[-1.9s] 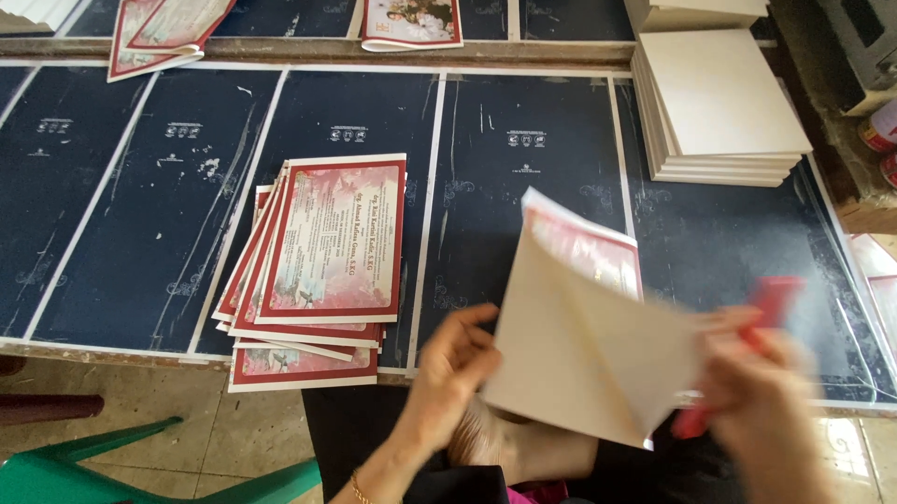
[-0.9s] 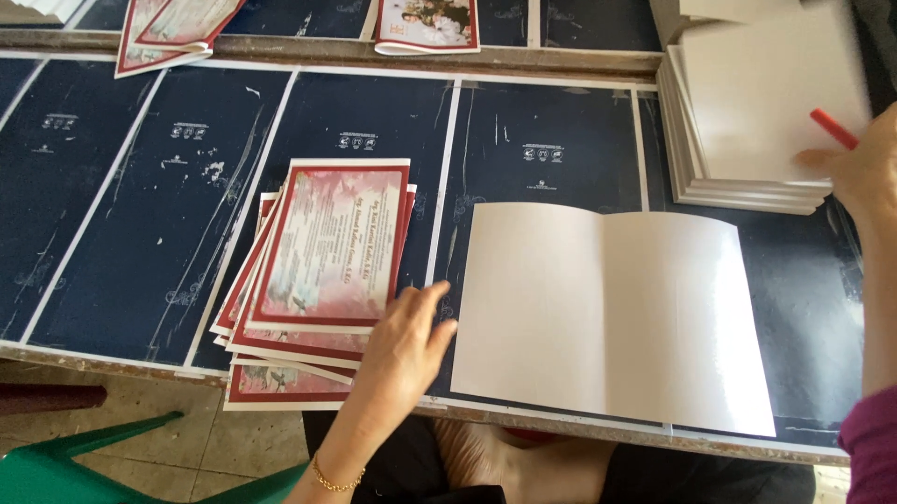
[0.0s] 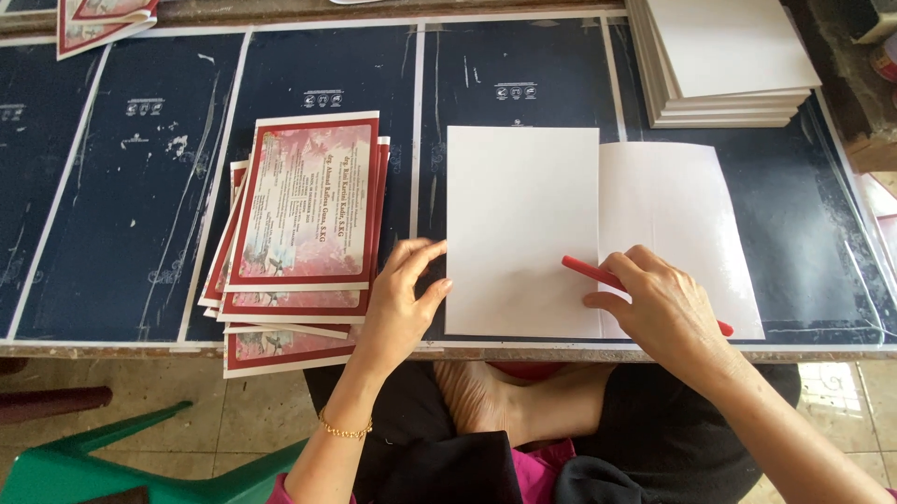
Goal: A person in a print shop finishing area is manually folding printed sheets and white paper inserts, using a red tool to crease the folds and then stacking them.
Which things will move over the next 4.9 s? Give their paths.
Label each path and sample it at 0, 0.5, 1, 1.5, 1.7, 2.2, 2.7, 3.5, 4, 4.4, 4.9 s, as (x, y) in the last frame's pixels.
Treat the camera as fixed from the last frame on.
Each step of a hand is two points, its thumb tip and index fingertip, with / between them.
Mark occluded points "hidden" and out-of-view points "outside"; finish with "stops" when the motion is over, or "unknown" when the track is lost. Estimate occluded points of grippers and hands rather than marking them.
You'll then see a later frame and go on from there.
red creasing tool: (645, 294) (646, 290) (617, 391) (653, 321) (637, 305) (636, 310) (620, 174) (666, 249) (617, 350) (479, 177) (511, 115)
red-bordered folded invitation card: (631, 238) (610, 242) (612, 254) (567, 224) (562, 233) (563, 235) (566, 244) (562, 240) (559, 236) (270, 256) (296, 230)
white paper insert: (523, 231) (504, 245) (501, 263) (487, 238) hidden hidden hidden hidden hidden hidden hidden
red-bordered folded invitation card: hidden hidden hidden hidden hidden hidden hidden (346, 80) (346, 80) (346, 80) (394, 52)
left hand: (451, 283)/(448, 244) (467, 307)/(463, 248) (467, 328)/(463, 260) (493, 272)/(501, 245) (489, 271)/(477, 211) (498, 306)/(493, 235) (503, 308)/(499, 242) (493, 292)/(508, 238) (490, 268)/(488, 226) (168, 299)/(175, 267) (250, 257)/(226, 222)
right hand: (587, 302)/(604, 280) (587, 296)/(587, 259) (589, 391)/(590, 395) (629, 313)/(600, 286) (570, 309)/(567, 261) (576, 313)/(558, 266) (550, 152)/(534, 143) (599, 220)/(578, 216) (580, 338)/(530, 325) (412, 180)/(414, 122) (504, 145)/(507, 131)

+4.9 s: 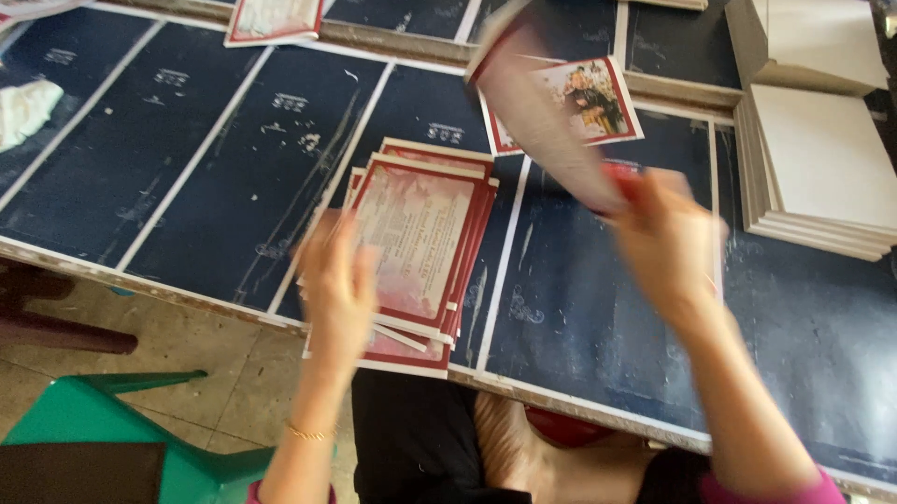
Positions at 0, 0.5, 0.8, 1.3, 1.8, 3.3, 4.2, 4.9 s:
red creasing tool: (638, 189) (671, 399) (651, 386) outside outside (775, 407) outside (746, 417)
red-bordered folded invitation card: (547, 112) (656, 285) (671, 293) (721, 310) (729, 336) (749, 342) (733, 356) (651, 299)
white paper insert: (824, 157) (824, 157) (824, 157) (824, 157) (834, 152) (637, 310) (633, 330) hidden
left hand: (376, 253)/(364, 217) (566, 329)/(572, 304) (591, 338)/(587, 313) (563, 334)/(564, 303) (564, 352)/(570, 311) (557, 341)/(569, 303) (564, 385)/(576, 326) (583, 331)/(587, 271)
right hand: (622, 213)/(631, 202) (618, 371)/(620, 353) (607, 366)/(618, 371) (865, 397)/(869, 412) (875, 218)/outside (695, 384)/(718, 378) (682, 496)/(663, 486) (673, 396)/(673, 354)

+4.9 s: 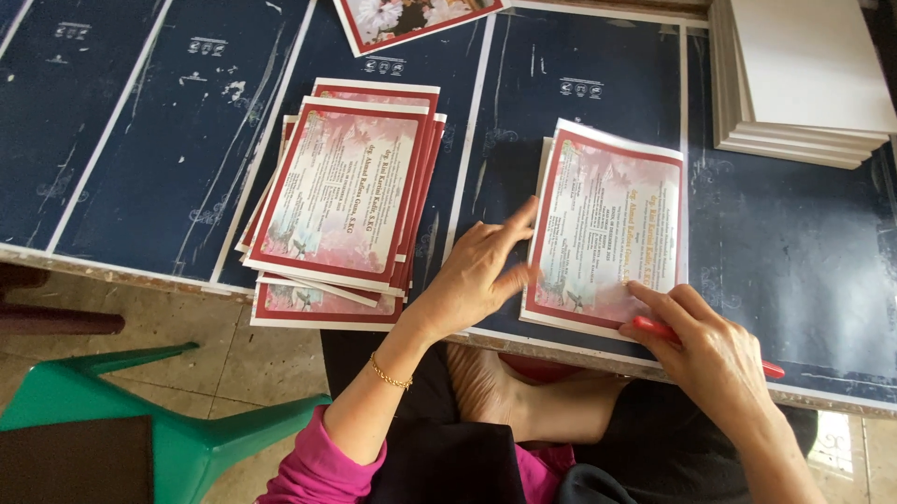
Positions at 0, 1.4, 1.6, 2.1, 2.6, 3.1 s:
red creasing tool: (705, 346) (723, 276) (663, 362) (744, 284) (732, 244) (738, 253)
red-bordered folded invitation card: (607, 234) (608, 242) (612, 245) (401, 184) (385, 183) (385, 183)
left hand: (535, 274)/(536, 210) (536, 311)/(553, 247) (547, 279)/(551, 218) (326, 193)/(326, 168) (397, 27)/(399, 26) (580, 41)/outside
right hand: (633, 331)/(633, 289) (650, 240)/(655, 253) (618, 346)/(617, 342) (716, 273)/(713, 264) (706, 247)/(733, 242) (724, 246)/(745, 237)

